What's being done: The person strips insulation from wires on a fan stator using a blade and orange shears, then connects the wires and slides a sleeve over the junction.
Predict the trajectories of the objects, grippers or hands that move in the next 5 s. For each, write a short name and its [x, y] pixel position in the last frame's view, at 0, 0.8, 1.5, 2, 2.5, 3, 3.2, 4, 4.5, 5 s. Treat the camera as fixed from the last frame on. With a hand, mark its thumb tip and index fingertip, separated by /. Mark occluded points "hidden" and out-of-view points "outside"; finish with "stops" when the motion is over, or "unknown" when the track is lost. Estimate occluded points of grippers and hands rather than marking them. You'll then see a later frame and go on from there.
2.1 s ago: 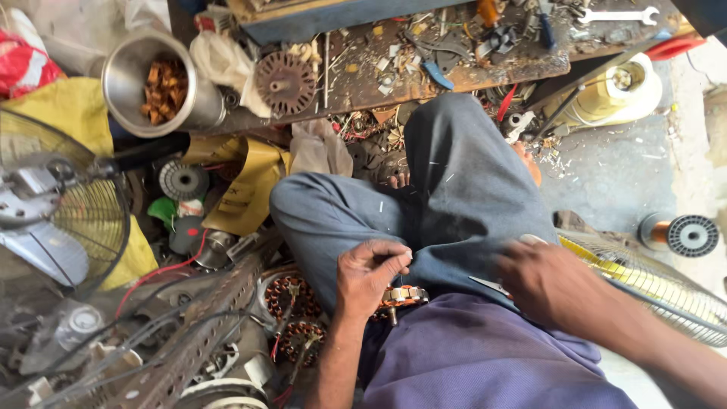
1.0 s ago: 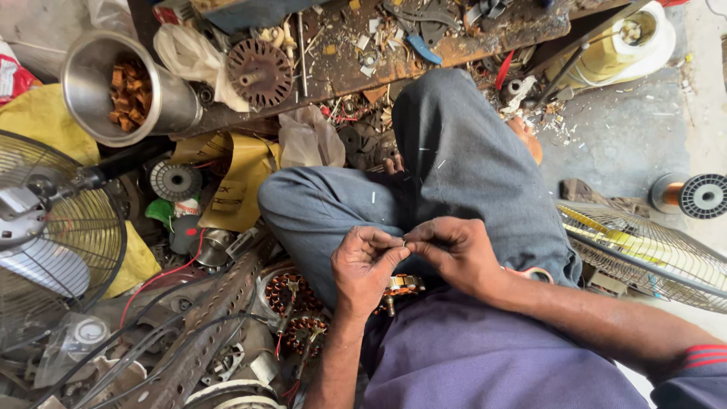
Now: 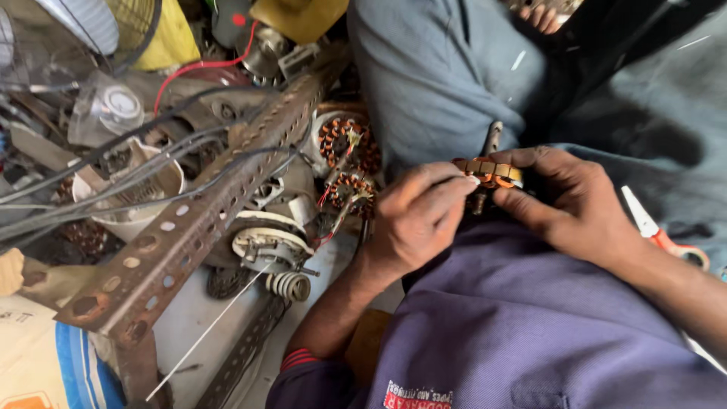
copper-wound fan stator with shaft: [486, 173] [481, 178] [473, 179] [475, 176] [482, 185] [482, 176] [483, 171] [471, 176] [483, 178] [484, 175]
small white insulation piece: [473, 180] [488, 185] [485, 185] [489, 180] [488, 190] [492, 182] [458, 192] [465, 183] [488, 181] [488, 182]
left hand: [458, 188]/[465, 178] [477, 201]/[486, 189] [488, 212]/[486, 190] [496, 207]/[494, 186] [478, 197]/[478, 159] [493, 205]/[495, 187] [443, 197]/[445, 175] [457, 185]/[459, 182] [484, 193]/[490, 181] [479, 195]/[490, 181]

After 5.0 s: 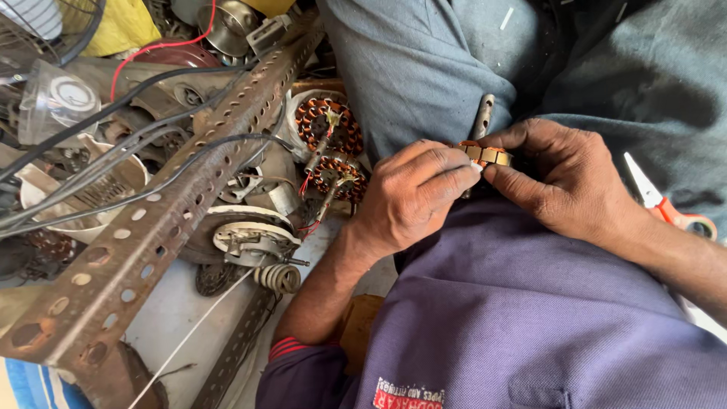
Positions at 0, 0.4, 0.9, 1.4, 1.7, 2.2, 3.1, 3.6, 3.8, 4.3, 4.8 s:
copper-wound fan stator with shaft: [474, 156] [464, 154] [463, 154] [468, 165] [465, 169] [477, 155] [479, 150] [468, 183] [469, 192] [462, 189] [475, 194]
orange-handled scissors: [661, 208] [661, 208] [661, 208] [661, 208] [661, 208] [661, 208] [661, 208] [661, 208] [661, 208] [661, 208] [647, 213]
left hand: [467, 181]/[478, 166] [474, 192]/[476, 170] [484, 187]/[481, 170] [467, 172]/[466, 146] [465, 171]/[462, 163] [464, 174]/[476, 155] [450, 168]/[474, 159] [541, 6]/outside unknown
right hand: [493, 175]/[484, 153] [487, 174]/[483, 152] [487, 173]/[483, 152] [480, 184]/[483, 152] [480, 178]/[480, 155] [492, 176]/[484, 148] [492, 169]/[487, 146] [494, 181]/[482, 162] [498, 190]/[482, 170] [491, 194]/[479, 166] [587, 222]/[598, 191]

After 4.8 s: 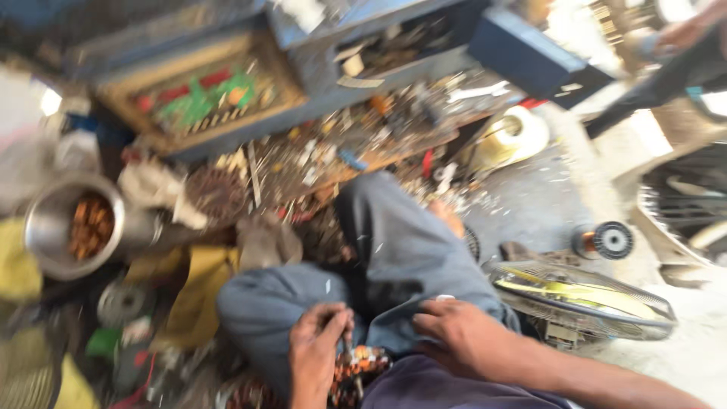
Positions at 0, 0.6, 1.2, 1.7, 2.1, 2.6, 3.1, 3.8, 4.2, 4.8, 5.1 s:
orange-handled scissors: [449, 328] [454, 331] [376, 367] [377, 339] [361, 359] [369, 361] [472, 335] hidden hidden [468, 326] [468, 326]
small white insulation piece: hidden [367, 343] [359, 342] [345, 342] [342, 337] [347, 344] [346, 338] [355, 338] [357, 336] [337, 329] [313, 331]
left hand: [346, 315]/[345, 307] [364, 347]/[360, 341] [354, 343]/[336, 333] [340, 343]/[330, 325] [337, 341]/[326, 337] [341, 344]/[324, 340] [346, 343]/[342, 333] [347, 341]/[329, 336] [352, 341]/[336, 336] [336, 332]/[321, 325] [312, 334]/[308, 329]
right hand: [427, 352]/[419, 330] [469, 349]/[456, 335] [403, 398]/[374, 356] [400, 368]/[374, 330] [388, 389]/[360, 348] [395, 383]/[370, 350] [496, 343]/[480, 334] [368, 339]/[363, 331] [363, 334]/[363, 329] [354, 334]/[345, 328] [350, 387]/[327, 365]

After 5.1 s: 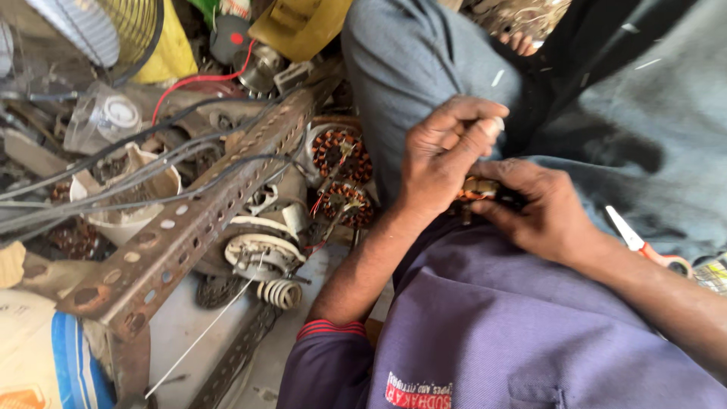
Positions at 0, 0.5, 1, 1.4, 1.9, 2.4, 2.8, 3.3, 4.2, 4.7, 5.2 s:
copper-wound fan stator with shaft: [475, 191] [482, 176] [481, 177] [474, 175] [477, 187] [473, 185] [473, 185] [474, 199] [489, 174] [480, 187] [478, 207]
small white insulation piece: [496, 124] [481, 179] [487, 184] [488, 179] [484, 195] [483, 185] [484, 181] [480, 197] hidden hidden hidden
left hand: [490, 127]/[493, 117] [474, 194]/[477, 180] [471, 199]/[484, 184] [487, 204]/[488, 183] [481, 196]/[479, 161] [478, 187]/[472, 173] [478, 186]/[474, 176] [473, 201]/[467, 190] [463, 184]/[480, 175] [466, 178]/[483, 162] unknown
right hand: [478, 209]/[471, 171] [502, 188]/[493, 164] [498, 193]/[493, 172] [497, 191]/[495, 171] [494, 199]/[493, 174] [488, 194]/[487, 170] [488, 191]/[485, 170] [491, 205]/[487, 183] [505, 187]/[497, 167] [494, 188]/[488, 173] [492, 191]/[481, 182]

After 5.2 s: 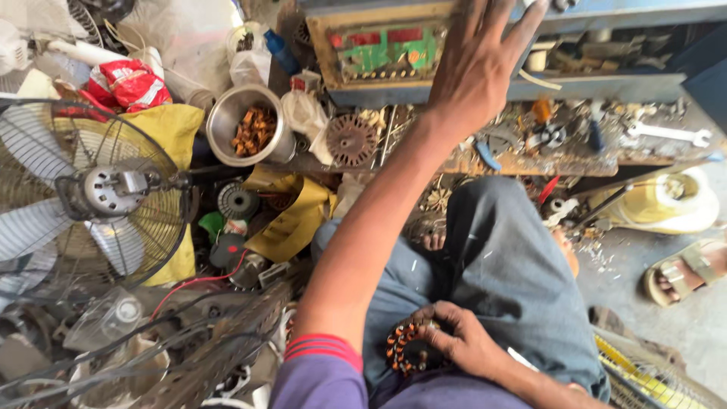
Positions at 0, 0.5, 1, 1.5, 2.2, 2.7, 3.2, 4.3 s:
orange-handled scissors: [534, 368] [534, 368] [528, 358] [530, 353] [446, 326] [450, 318] [441, 325] hidden
small white insulation piece: hidden [450, 250] [438, 296] [434, 300] [433, 299] [430, 298] [428, 298] hidden
left hand: [489, 54]/[531, 9] [450, 244]/[447, 235] [432, 297]/[431, 290] [431, 300]/[420, 283] [430, 301]/[419, 284] [425, 296]/[422, 289] [423, 296]/[413, 287] [428, 303]/[426, 292]
right hand: [421, 331]/[414, 325] [416, 342]/[409, 328] [533, 376]/[528, 356] [546, 383]/[535, 336] [460, 360]/[448, 321] [462, 360]/[453, 313] [453, 360]/[443, 318] [450, 279]/[450, 272]

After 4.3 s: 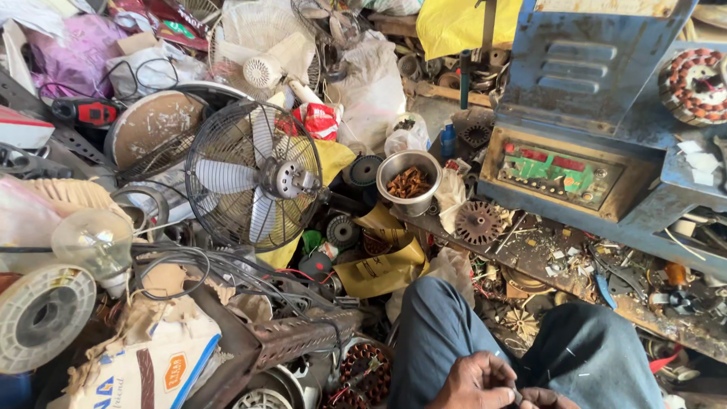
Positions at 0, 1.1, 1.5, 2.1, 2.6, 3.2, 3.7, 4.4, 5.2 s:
small white insulation piece: hidden hidden hidden [481, 360] [483, 368] [492, 377] stops
left hand: [509, 394]/[510, 382] [499, 364]/[497, 362] [494, 348]/[493, 346] [475, 366]/[479, 356] [478, 375]/[480, 366] [482, 386]/[490, 375] [489, 389]/[493, 374] [497, 382]/[494, 372] [487, 377]/[482, 365]

